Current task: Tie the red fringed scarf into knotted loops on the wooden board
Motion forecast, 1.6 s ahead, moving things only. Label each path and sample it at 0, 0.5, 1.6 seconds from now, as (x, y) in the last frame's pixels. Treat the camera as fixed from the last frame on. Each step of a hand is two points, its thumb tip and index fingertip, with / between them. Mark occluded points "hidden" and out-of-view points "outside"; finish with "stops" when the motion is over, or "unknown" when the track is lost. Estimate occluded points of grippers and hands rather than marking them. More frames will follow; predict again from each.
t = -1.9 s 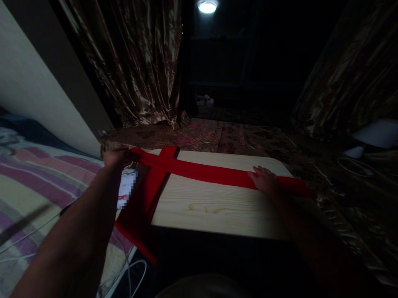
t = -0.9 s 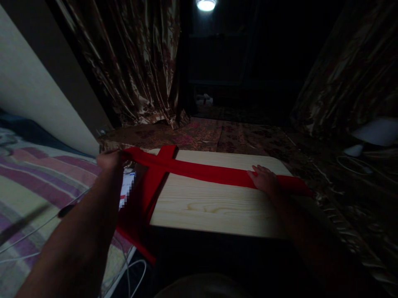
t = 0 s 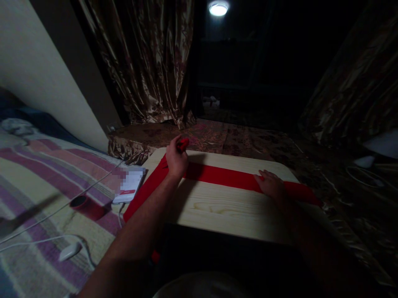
left hand: (182, 153)/(180, 137) (217, 189)/(225, 185) (214, 216)/(216, 191)

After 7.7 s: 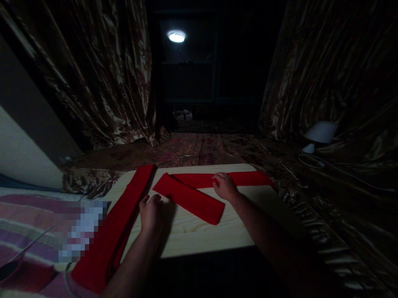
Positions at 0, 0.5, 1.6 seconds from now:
left hand: (158, 194)/(154, 193) (167, 188)/(167, 188) (159, 183)/(160, 182)
right hand: (214, 183)/(211, 180) (210, 184)/(209, 184) (188, 215)/(184, 204)

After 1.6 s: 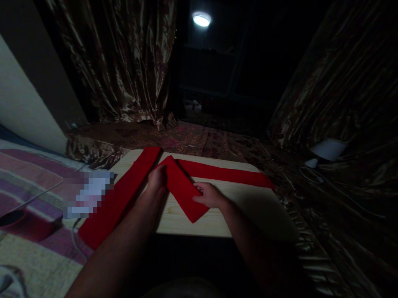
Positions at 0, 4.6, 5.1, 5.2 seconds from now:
long red scarf: (198, 170) (178, 168) stops
right hand: (191, 200)/(188, 190) (175, 179)/(176, 171) (185, 170)/(182, 170) (186, 168)/(183, 168)

